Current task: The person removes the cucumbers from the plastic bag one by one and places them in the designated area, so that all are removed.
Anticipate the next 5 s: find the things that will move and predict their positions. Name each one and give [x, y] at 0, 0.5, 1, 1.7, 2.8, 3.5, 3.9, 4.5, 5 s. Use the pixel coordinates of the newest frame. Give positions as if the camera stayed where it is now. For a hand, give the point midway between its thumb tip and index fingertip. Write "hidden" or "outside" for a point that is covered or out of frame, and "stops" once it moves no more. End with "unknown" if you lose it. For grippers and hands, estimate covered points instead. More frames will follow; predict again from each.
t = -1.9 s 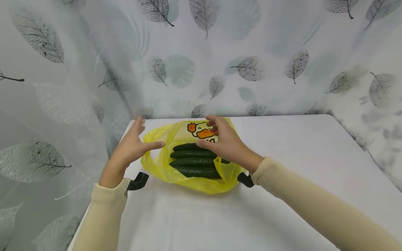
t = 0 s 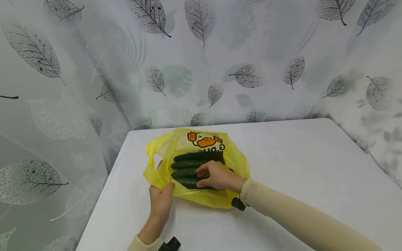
dark green cucumber: [200, 183] [200, 184] [199, 185] [199, 186] [200, 179] [198, 165] [204, 153] [224, 137] [252, 114]
right hand: [198, 179] [198, 182] [197, 185] [199, 185] [201, 181] [201, 167] [205, 155] [226, 132] [251, 116]

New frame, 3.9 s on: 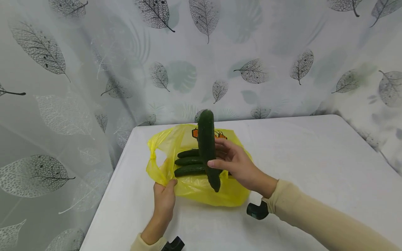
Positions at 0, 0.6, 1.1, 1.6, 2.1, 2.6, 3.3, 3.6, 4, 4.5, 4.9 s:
dark green cucumber: [208, 150] [229, 133] [260, 110] [277, 115] [288, 133] [303, 140] [310, 147] [309, 148] [308, 149] [309, 151] [310, 153]
right hand: [209, 151] [230, 128] [256, 113] [274, 118] [281, 135] [293, 142] [300, 149] [299, 150] stops

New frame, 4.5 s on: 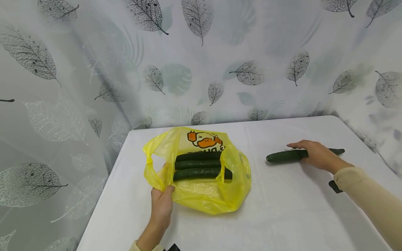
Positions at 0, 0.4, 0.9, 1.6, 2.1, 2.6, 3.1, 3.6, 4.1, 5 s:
right hand: [297, 153] [298, 154] [276, 145] [228, 147] [198, 153] [195, 141] [191, 152] [192, 163] [195, 170] [196, 178]

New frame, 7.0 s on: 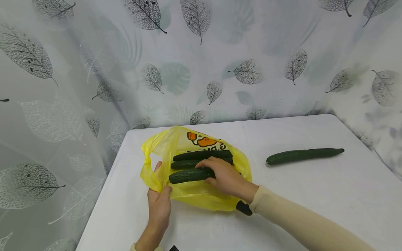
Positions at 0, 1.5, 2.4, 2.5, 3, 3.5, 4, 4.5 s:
dark green cucumber: [203, 174] [216, 147] [247, 140] [252, 142] [267, 151] [278, 162] [287, 164] [300, 165]
right hand: [202, 175] [216, 146] [247, 137] [252, 138] [267, 151] [276, 164] [284, 167] [293, 167]

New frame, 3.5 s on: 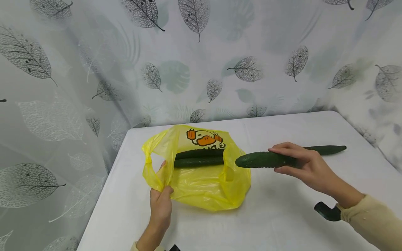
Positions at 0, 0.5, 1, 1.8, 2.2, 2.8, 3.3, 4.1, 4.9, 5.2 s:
dark green cucumber: [276, 160] [286, 162] [300, 163] [308, 163] [310, 162] stops
right hand: [276, 162] [284, 165] [294, 165] [302, 165] [303, 163] [305, 160] [301, 161] [272, 158] [230, 175] [217, 168]

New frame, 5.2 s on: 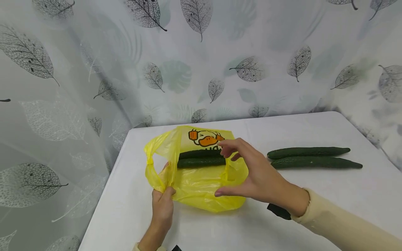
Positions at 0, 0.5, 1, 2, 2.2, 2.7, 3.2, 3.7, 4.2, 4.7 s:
right hand: [219, 169] [203, 146] [193, 150] [195, 162] [197, 162] [199, 165] [200, 166] [202, 168] [203, 169] [205, 169]

